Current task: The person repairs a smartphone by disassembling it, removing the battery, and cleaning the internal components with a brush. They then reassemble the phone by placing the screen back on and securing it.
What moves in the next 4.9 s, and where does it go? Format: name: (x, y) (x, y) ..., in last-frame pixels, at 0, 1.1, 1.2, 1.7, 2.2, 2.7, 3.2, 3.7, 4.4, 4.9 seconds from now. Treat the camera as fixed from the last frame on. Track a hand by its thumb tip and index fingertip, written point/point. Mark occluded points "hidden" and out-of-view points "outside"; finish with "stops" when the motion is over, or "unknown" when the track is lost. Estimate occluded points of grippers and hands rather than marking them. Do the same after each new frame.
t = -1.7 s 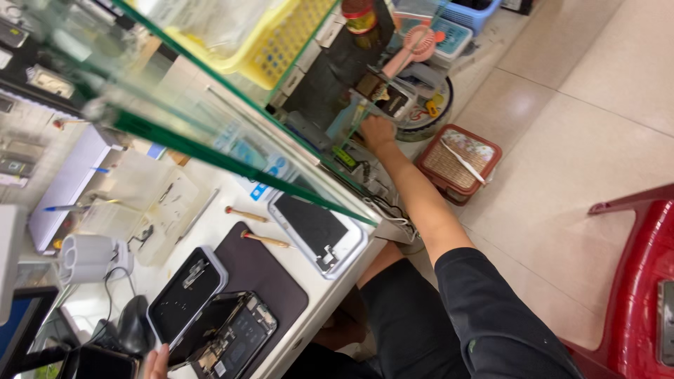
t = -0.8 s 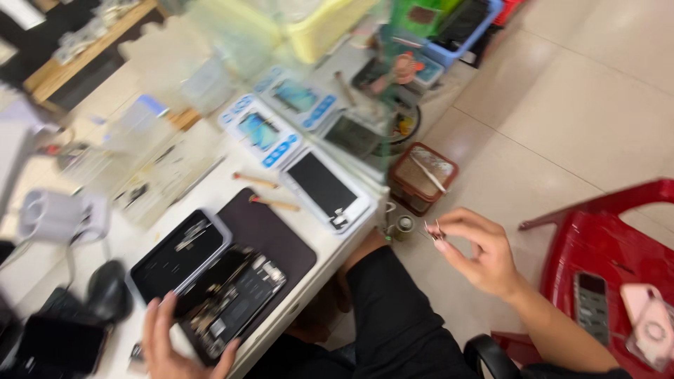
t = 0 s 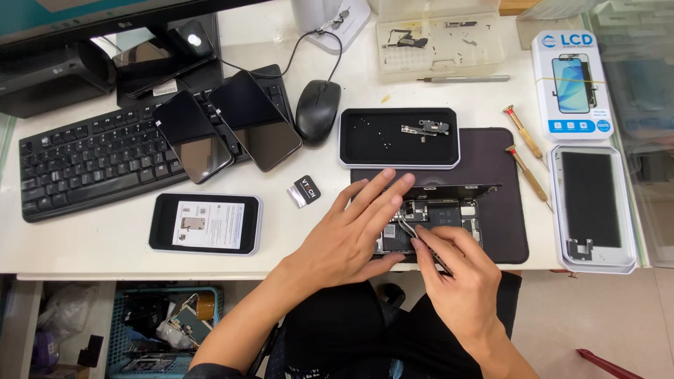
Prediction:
curved metal tweezers: (421, 241) (425, 234) (422, 235) (416, 233) (422, 236) (417, 227) (418, 229) (418, 224) (414, 223) (410, 222)

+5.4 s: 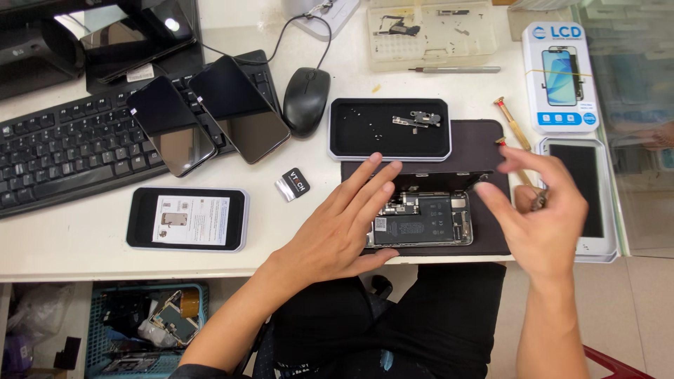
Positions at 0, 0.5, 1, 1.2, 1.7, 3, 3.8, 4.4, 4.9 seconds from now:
opened phone body with battery: (419, 220) (414, 231) (414, 231) (414, 231) (418, 219) (83, 169) (97, 154) (92, 148) (92, 148)
phone screen assembly: (434, 182) (417, 180) (414, 203) (419, 230) (520, 246) (436, 232) (391, 233) (396, 240) (404, 236)
curved metal tweezers: (540, 200) (492, 187) (521, 225) (527, 240) (620, 320) (492, 286) (495, 239) (499, 190) (516, 193)
brass screwdriver with red cap: (518, 168) (518, 168) (518, 168) (518, 168) (518, 168) (518, 168) (518, 168) (518, 168) (512, 145)
left hand: (397, 255)/(392, 182) (363, 200)/(358, 159) (357, 209)/(354, 168) (385, 272)/(373, 183) (401, 261)/(404, 192) (28, 196)/(51, 137) (59, 153)/(101, 107) (382, 235)/(375, 190) (402, 235)/(387, 184)
right hand: (483, 191)/(505, 162) (459, 186)/(467, 174) (466, 219)/(466, 214) (470, 241)/(464, 234) (561, 297)/(558, 272) (463, 270)/(483, 244) (414, 297)/(410, 269) (501, 202)/(510, 190) (522, 160)/(523, 154)

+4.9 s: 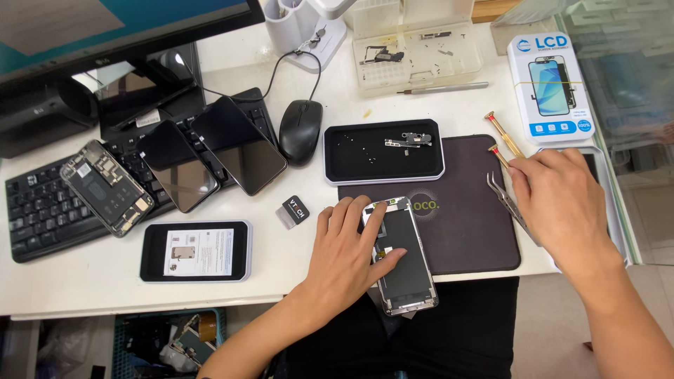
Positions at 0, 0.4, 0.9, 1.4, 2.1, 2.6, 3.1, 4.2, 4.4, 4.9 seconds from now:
brass screwdriver with red cap: (503, 161) (531, 163) (406, 169) (398, 178) hidden hidden hidden (414, 197) (477, 180) (498, 158)
left hand: (400, 254)/(381, 206) (396, 259)/(385, 211) (397, 258)/(385, 210) (399, 258)/(385, 208) (399, 255)/(383, 205) (399, 257)/(384, 209) (399, 258)/(384, 210) (375, 229)/(368, 222) (371, 230)/(363, 228) (370, 234)/(358, 238)
right hand: (515, 175)/(516, 169) (519, 161)/(526, 155) (400, 189)/(420, 140) (393, 194)/(406, 157) (383, 206)/(385, 193) (385, 207)/(362, 182) (389, 207)/(360, 174) (417, 209)/(431, 150) (469, 183)/(505, 125) (497, 178)/(505, 143)

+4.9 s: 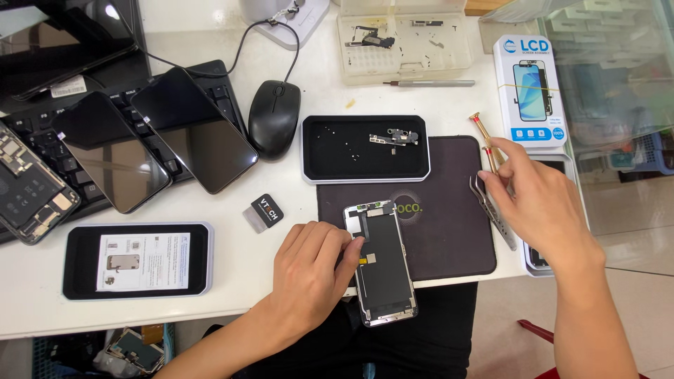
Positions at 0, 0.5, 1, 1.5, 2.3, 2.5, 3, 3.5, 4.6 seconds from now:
phone screen assembly: (381, 262) (384, 266) (415, 281) (415, 281) (415, 281) (415, 281) (415, 281) (415, 281) (422, 293)
brass screwdriver with red cap: (492, 161) (494, 180) stops
left hand: (361, 240)/(349, 246) (376, 259)/(375, 256) outside outside outside outside outside outside (426, 287)/(433, 286)
right hand: (487, 180)/(497, 145) (621, 262)/(652, 246) outside/(638, 374) (560, 352)/(564, 347) (469, 171)/(471, 161) (471, 168)/(472, 159) (473, 170)/(471, 159) (477, 172)/(478, 160) outside

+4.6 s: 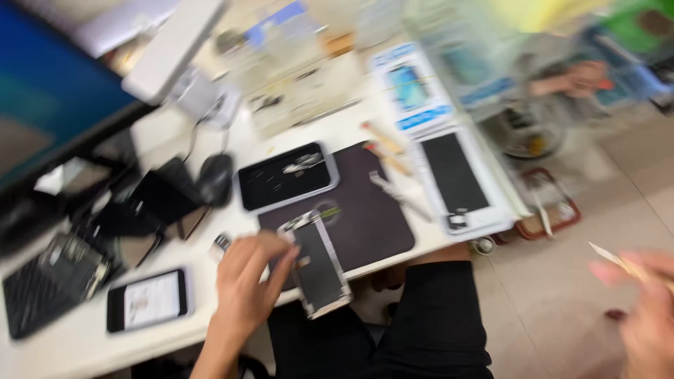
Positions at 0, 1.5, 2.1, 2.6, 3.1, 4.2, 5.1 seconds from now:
phone screen assembly: (315, 264) (304, 252) (299, 254) stops
brass screwdriver with dark end: (628, 265) (301, 198) (295, 191) (290, 184) (310, 181) (309, 190) (308, 191)
left hand: (293, 255)/(285, 251) (285, 242)/(279, 228) (282, 236)/(276, 224) (285, 233)/(276, 225) (288, 227)/(277, 221) stops
right hand: (622, 260)/(616, 252) (290, 206)/(296, 190) (281, 208)/(256, 194) (293, 200)/(265, 157) (309, 188)/(310, 135) (312, 193)/(301, 160) (309, 196)/(297, 167)

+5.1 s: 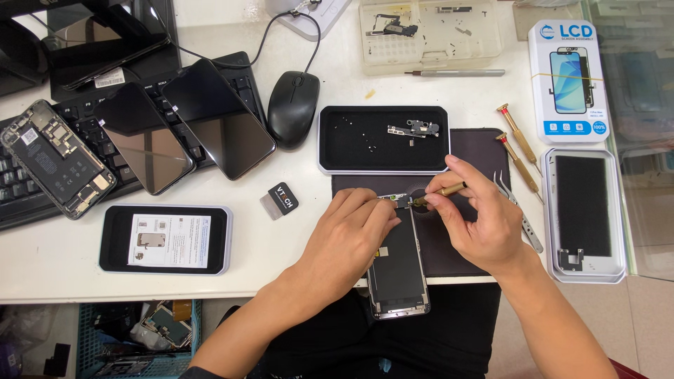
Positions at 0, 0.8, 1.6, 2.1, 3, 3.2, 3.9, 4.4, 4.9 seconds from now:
brass screwdriver with dark end: (442, 193) hidden (436, 203) (467, 198) (478, 215) (486, 216) (489, 216) (484, 270) (533, 282)
left hand: (397, 225)/(390, 210) (389, 227)/(386, 214) (392, 229)/(387, 213) (400, 230)/(397, 219) (430, 211)/(447, 198) (394, 203)/(400, 196) (356, 219)/(357, 210) (482, 206)/(504, 193) (596, 183)/(596, 183)
right hand: (431, 195)/(451, 161) (417, 220)/(393, 181) (426, 215)/(419, 162) (451, 210)/(482, 153) (457, 220)/(500, 173) (463, 223)/(511, 177) (492, 216)/(521, 179) (481, 277)/(530, 293) (518, 292)/(587, 314)

